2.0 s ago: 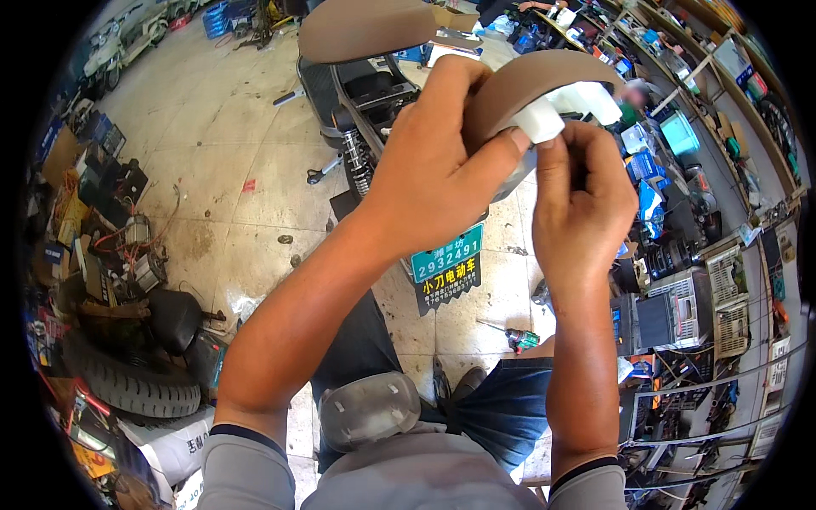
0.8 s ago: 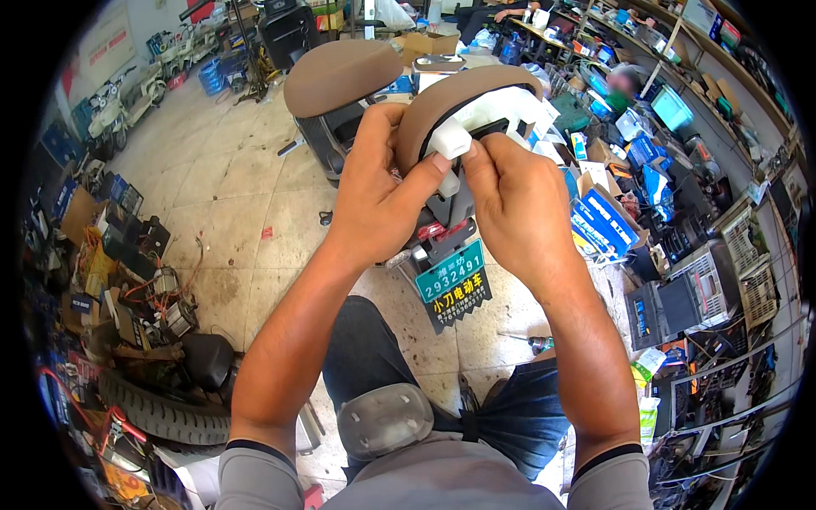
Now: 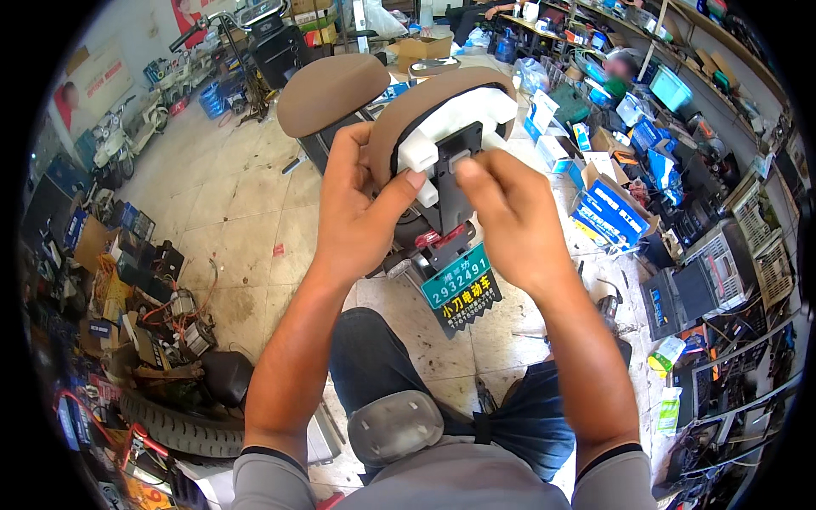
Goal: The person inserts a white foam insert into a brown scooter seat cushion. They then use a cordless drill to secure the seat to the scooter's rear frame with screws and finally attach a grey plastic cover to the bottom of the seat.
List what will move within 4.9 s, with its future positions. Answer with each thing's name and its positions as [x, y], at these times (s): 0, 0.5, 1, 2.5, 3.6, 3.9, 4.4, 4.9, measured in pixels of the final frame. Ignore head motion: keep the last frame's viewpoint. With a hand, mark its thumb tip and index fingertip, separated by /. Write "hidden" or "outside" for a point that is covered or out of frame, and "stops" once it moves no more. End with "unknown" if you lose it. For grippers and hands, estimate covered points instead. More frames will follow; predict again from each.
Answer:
brown backrest cushion with white insert: [441, 125] [431, 126] [418, 129] [426, 128] [429, 132] [435, 132] stops
small dark screw: hidden [461, 324] [466, 327] [469, 286] [440, 177] [441, 180] hidden hidden
left hand: [420, 173]/[396, 133] [407, 210]/[399, 135] [407, 196]/[402, 136] [442, 193]/[417, 135] [436, 214]/[432, 166] [440, 209]/[436, 166] stops
right hand: [475, 181]/[475, 194] [475, 325]/[471, 317] [475, 328]/[467, 334] [477, 288]/[464, 280] [442, 193]/[452, 183] [448, 194]/[455, 182] [443, 189]/[463, 199] [440, 180]/[457, 203]

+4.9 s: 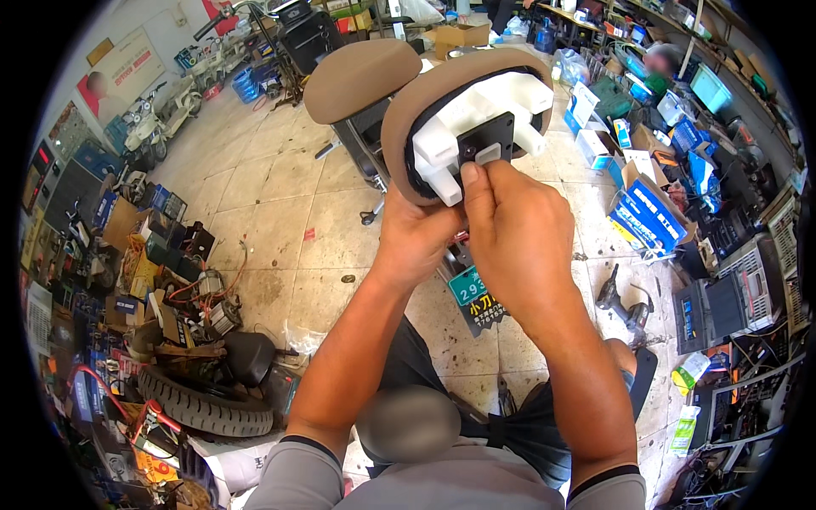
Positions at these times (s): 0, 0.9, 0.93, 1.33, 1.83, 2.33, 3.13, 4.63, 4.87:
right hand: [466, 175]/[485, 202] [470, 181]/[486, 194] [470, 180]/[486, 195] [472, 175]/[479, 198] [481, 190]/[482, 172] [469, 185]/[483, 182] [474, 190]/[486, 177] [467, 182]/[494, 199] [463, 180]/[489, 203]

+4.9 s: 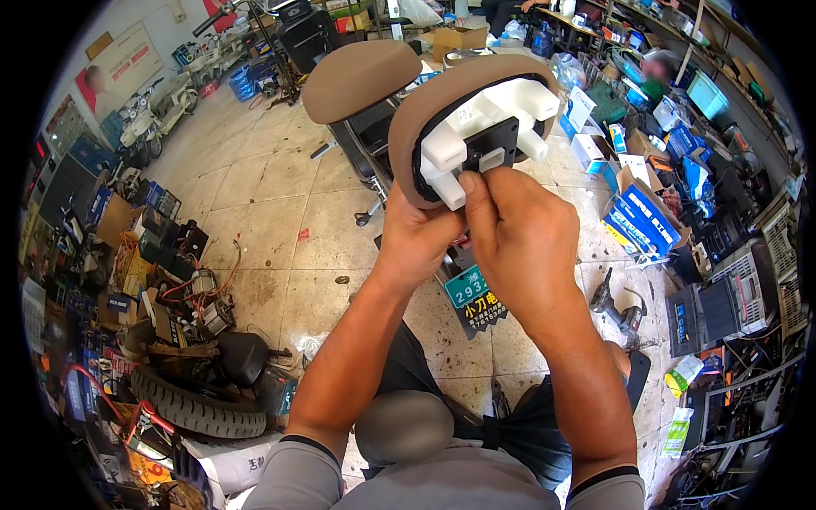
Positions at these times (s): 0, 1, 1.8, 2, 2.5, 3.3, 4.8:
left hand: [466, 207]/[462, 153] [473, 205]/[467, 154] [475, 198]/[459, 156] [475, 198]/[461, 156] [472, 192]/[472, 164] [474, 204]/[459, 144] [510, 345]/[518, 343]
right hand: [466, 183]/[491, 207] [475, 184]/[486, 197] [478, 191]/[488, 190] [479, 188]/[488, 191] [482, 182]/[487, 193] [474, 188]/[489, 197] [546, 354]/[560, 325]

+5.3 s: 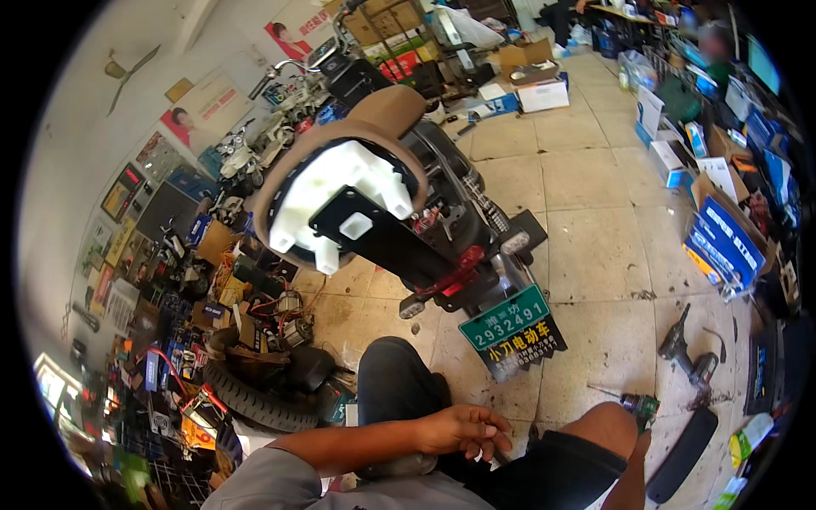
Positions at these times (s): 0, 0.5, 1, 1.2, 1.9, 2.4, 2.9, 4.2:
green cordless drill: [640, 408] [693, 414] [662, 498] outside outside [547, 509] outside [543, 480]
small dark screw: hidden hidden hidden [401, 369] [412, 371] [395, 361] [456, 258] [380, 208]
left hand: [493, 429]/[508, 431] [461, 379]/[491, 387] [389, 350]/[412, 358] [376, 344]/[394, 357] [395, 350]/[421, 360] [385, 368]/[434, 358] [359, 297]/[384, 308] [346, 222]/[382, 141]
right hand: [631, 427]/[643, 434] [678, 433]/[692, 422] [645, 480]/[644, 462] [613, 490]/outside outside/[536, 492] outside/[519, 501] outside/[548, 459] [505, 468]/[471, 483]

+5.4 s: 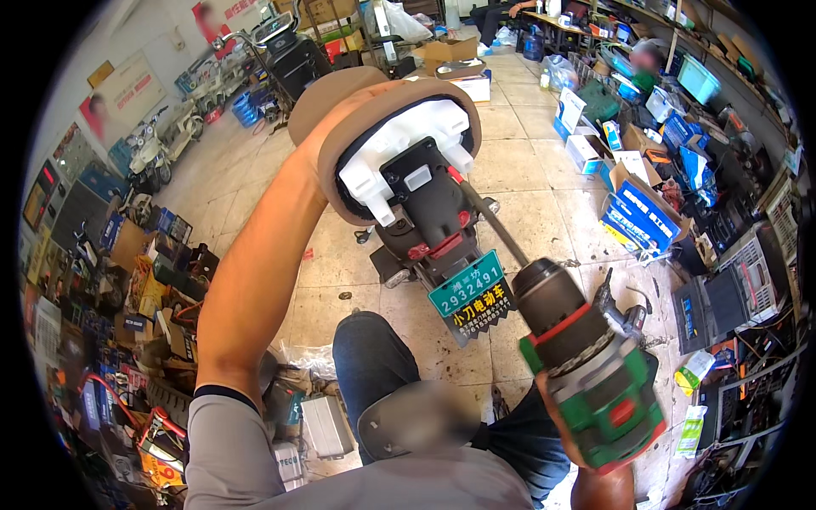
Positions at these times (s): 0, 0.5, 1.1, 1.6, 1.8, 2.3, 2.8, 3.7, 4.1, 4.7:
green cordless drill: [590, 380] [598, 396] [568, 403] [565, 401] [565, 401] [577, 393] [602, 366] [598, 364] [598, 360] [589, 399]
small dark screw: hidden hidden [412, 280] [413, 282] [410, 286] [421, 289] [465, 195] [449, 170] [449, 171] hidden
left hand: [415, 177]/[453, 138] [399, 181]/[427, 155] [397, 268]/[417, 254] [399, 278]/[418, 276] [399, 281]/[417, 282] [410, 284]/[426, 281] [367, 223]/[395, 233] [397, 151]/[442, 100] [402, 166]/[442, 96] [383, 128]/[436, 101]
right hand: [538, 387]/[570, 339] [545, 412]/[582, 366] [533, 435]/[559, 393] [532, 436]/[550, 397] [531, 439]/[551, 397] [535, 421]/[560, 378] [550, 397]/[566, 341] [532, 392]/[568, 359] [538, 392]/[576, 350] [542, 402]/[582, 347]

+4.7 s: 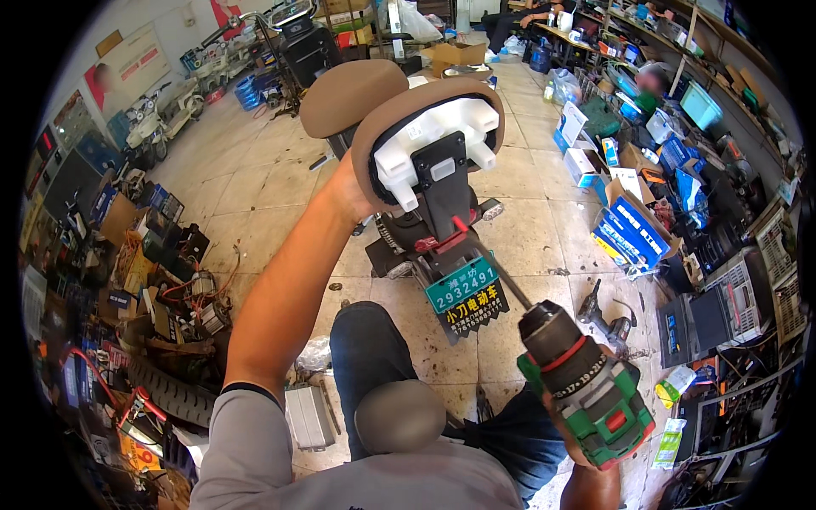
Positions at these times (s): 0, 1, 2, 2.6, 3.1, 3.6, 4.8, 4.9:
brown backrest cushion with white insert: [427, 139] [429, 141] [430, 140] [431, 141] [429, 141] [429, 141] [427, 159] [427, 159]
green cordless drill: [587, 393] [556, 395] [554, 394] [574, 397] [568, 397] [551, 394] [553, 484] [549, 485]
left hand: [420, 118]/[465, 101] [404, 106]/[452, 98] [404, 106]/[434, 104] [412, 105]/[429, 112] [413, 106]/[432, 111] [413, 107]/[434, 111] [419, 344]/[441, 335] [431, 344]/[450, 342]
right hand: [541, 396]/[582, 343] [527, 384]/[545, 354] [543, 381]/[556, 349] [552, 381]/[571, 348] [544, 379]/[563, 351] [548, 374]/[560, 332] [537, 467]/[537, 464] [532, 470]/[530, 467]

